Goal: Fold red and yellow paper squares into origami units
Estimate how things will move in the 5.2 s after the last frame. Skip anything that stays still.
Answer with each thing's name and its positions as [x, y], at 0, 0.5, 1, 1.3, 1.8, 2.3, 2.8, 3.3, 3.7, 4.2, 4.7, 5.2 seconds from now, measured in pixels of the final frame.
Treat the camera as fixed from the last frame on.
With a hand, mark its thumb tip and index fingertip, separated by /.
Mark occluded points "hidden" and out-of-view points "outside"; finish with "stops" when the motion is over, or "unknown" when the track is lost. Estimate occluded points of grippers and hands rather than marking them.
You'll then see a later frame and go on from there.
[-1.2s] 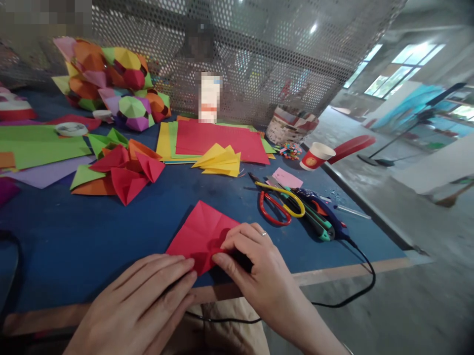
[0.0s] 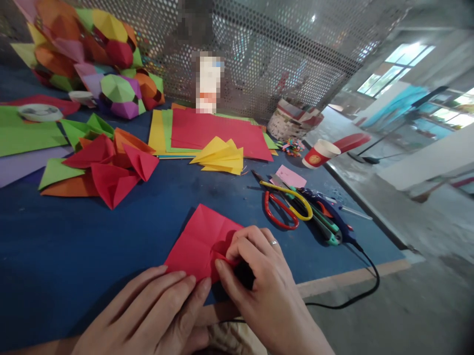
red origami paper square: [203, 246] [205, 244] [207, 248] [208, 250] [209, 258] [214, 256] [215, 253] [214, 250] [210, 250] [209, 251] [205, 251] [199, 250]
left hand: [191, 320]/[207, 287] [190, 316]/[206, 288] [189, 327]/[207, 294] [156, 287]/[175, 264] [170, 281]/[185, 289] [208, 260]/[197, 274] [207, 258]/[195, 274] [208, 258]/[196, 270] [208, 259]/[178, 255] [181, 250]/[166, 242] [159, 328]/[204, 294] [165, 330]/[211, 306]
right hand: [223, 256]/[229, 270] [238, 256]/[239, 250] [252, 259]/[237, 253] [252, 265]/[224, 266] [241, 306]/[211, 297] [243, 312]/[214, 299] [244, 314]/[215, 296] [228, 326]/[204, 296] [231, 323]/[206, 294] [229, 321]/[207, 295] [229, 262]/[215, 254] [214, 251]/[214, 260]

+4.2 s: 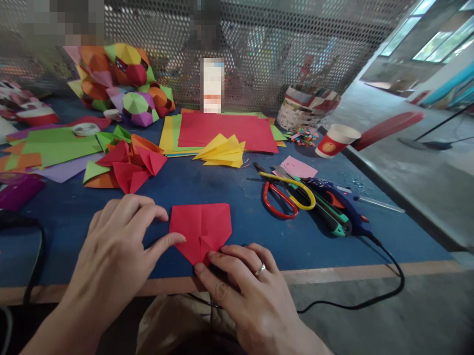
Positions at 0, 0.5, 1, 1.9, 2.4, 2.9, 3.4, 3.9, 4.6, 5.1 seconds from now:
red origami paper square: [201, 232] [198, 232] [195, 232] [195, 230] [199, 230] [199, 230] [198, 230] [206, 226] [211, 235] [209, 233]
left hand: [176, 228]/[166, 223] [158, 286]/[195, 267] [164, 289]/[202, 278] [166, 291]/[206, 272] [170, 287]/[207, 269] [158, 289]/[205, 268] [152, 286]/[206, 268] [157, 285]/[194, 260] [183, 271]/[203, 254] [159, 282]/[202, 267]
right hand: [212, 288]/[196, 266] [216, 241]/[207, 235] [207, 233]/[207, 241] [203, 239]/[207, 237] [227, 227]/[223, 223] [205, 240]/[220, 218] [207, 216]/[215, 198] [242, 223]/[227, 226] [230, 258]/[218, 261] [223, 252]/[223, 254]

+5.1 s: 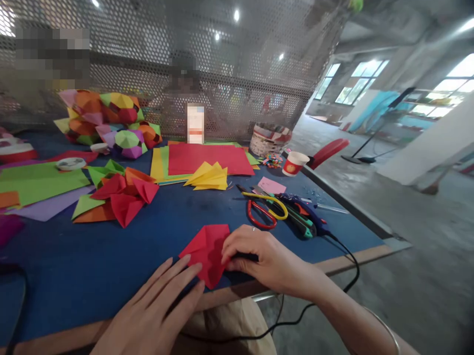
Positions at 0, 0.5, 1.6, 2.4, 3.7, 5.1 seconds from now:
red origami paper square: [207, 251] [205, 251] [206, 251] [205, 250] [207, 250] [218, 263]
left hand: [163, 310]/[204, 285] [190, 316]/[208, 291] [187, 310]/[207, 295] [206, 320]/[214, 283] [201, 309]/[214, 281] [203, 305]/[211, 275]
right hand: [222, 266]/[222, 268] [211, 254]/[219, 258] [214, 250]/[220, 258] [214, 249]/[220, 258] [218, 246]/[226, 235] [254, 274]/[228, 250]

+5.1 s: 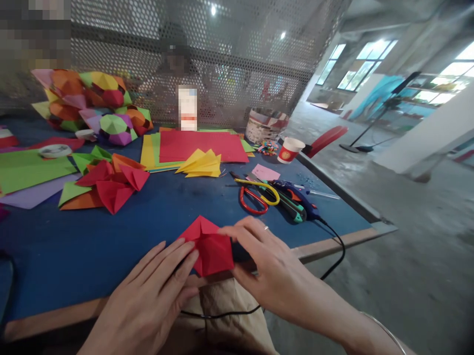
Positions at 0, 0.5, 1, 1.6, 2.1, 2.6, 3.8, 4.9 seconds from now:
red origami paper square: [207, 246] [204, 241] [201, 240] stops
left hand: [191, 284]/[200, 258] [194, 278]/[199, 252] [187, 288]/[198, 271] [188, 289]/[199, 276] [188, 299]/[200, 274] [201, 300]/[209, 268] [192, 294]/[200, 273] [185, 287]/[194, 262]
right hand: [242, 255]/[217, 234] [224, 253]/[204, 250] [216, 247]/[216, 255] [206, 238]/[212, 246] [208, 237]/[211, 246] [205, 240]/[213, 245] [235, 220]/[226, 224] [219, 234]/[219, 232]

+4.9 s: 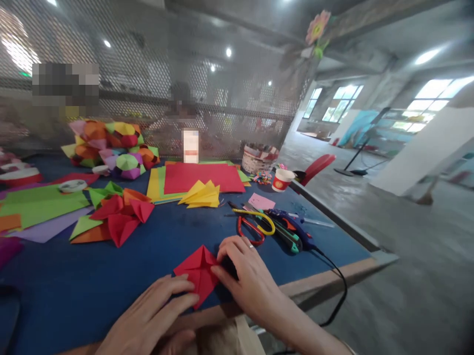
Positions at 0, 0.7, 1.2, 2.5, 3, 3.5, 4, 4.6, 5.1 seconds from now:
red origami paper square: [201, 273] [180, 243] [183, 231] [186, 227] [175, 221] [173, 230] [181, 217] [180, 218] [175, 218]
left hand: [184, 329]/[194, 299] [185, 221]/[187, 209] [180, 211]/[180, 210] [178, 212]/[181, 218] [170, 209]/[171, 205] [177, 218]/[174, 208] [184, 224]/[179, 199] [173, 212]/[176, 193] [177, 207]/[173, 212]
right hand: [218, 268]/[219, 266] [203, 241]/[196, 239] [214, 169]/[202, 162] [206, 157]/[199, 142] [190, 167]/[189, 181] [178, 217]/[182, 231] [179, 209]/[188, 222] [185, 213]/[187, 223] [185, 215]/[188, 225]

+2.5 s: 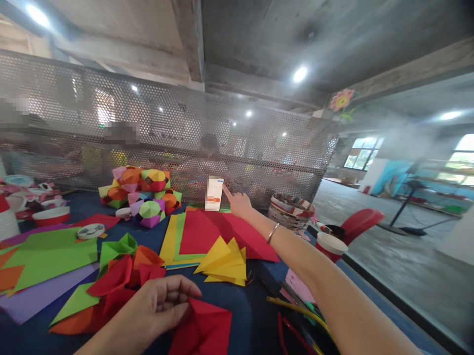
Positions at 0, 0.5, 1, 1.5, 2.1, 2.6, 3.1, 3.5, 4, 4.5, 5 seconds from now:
red origami paper square: [203, 330] [190, 321] [185, 338] [198, 308] [197, 309] [190, 310] [187, 316] [193, 308] [199, 290] [206, 291] [207, 290]
left hand: [196, 304]/[197, 301] [188, 304]/[188, 284] [196, 327]/[192, 293] [203, 331]/[198, 272] [190, 304]/[196, 265] [196, 295]/[189, 297] [197, 293]/[188, 289] [208, 308]/[197, 300] [197, 310]/[185, 273] [194, 312]/[182, 264] [203, 324]/[188, 270]
right hand: [229, 206]/[224, 189] [216, 227]/[212, 241] [194, 308]/[197, 340] [198, 293]/[207, 320] [204, 299]/[205, 321] [204, 302]/[206, 326] [202, 311]/[211, 338] [206, 299]/[216, 328] [208, 299]/[210, 315] [208, 297]/[215, 316] [211, 293]/[218, 304]

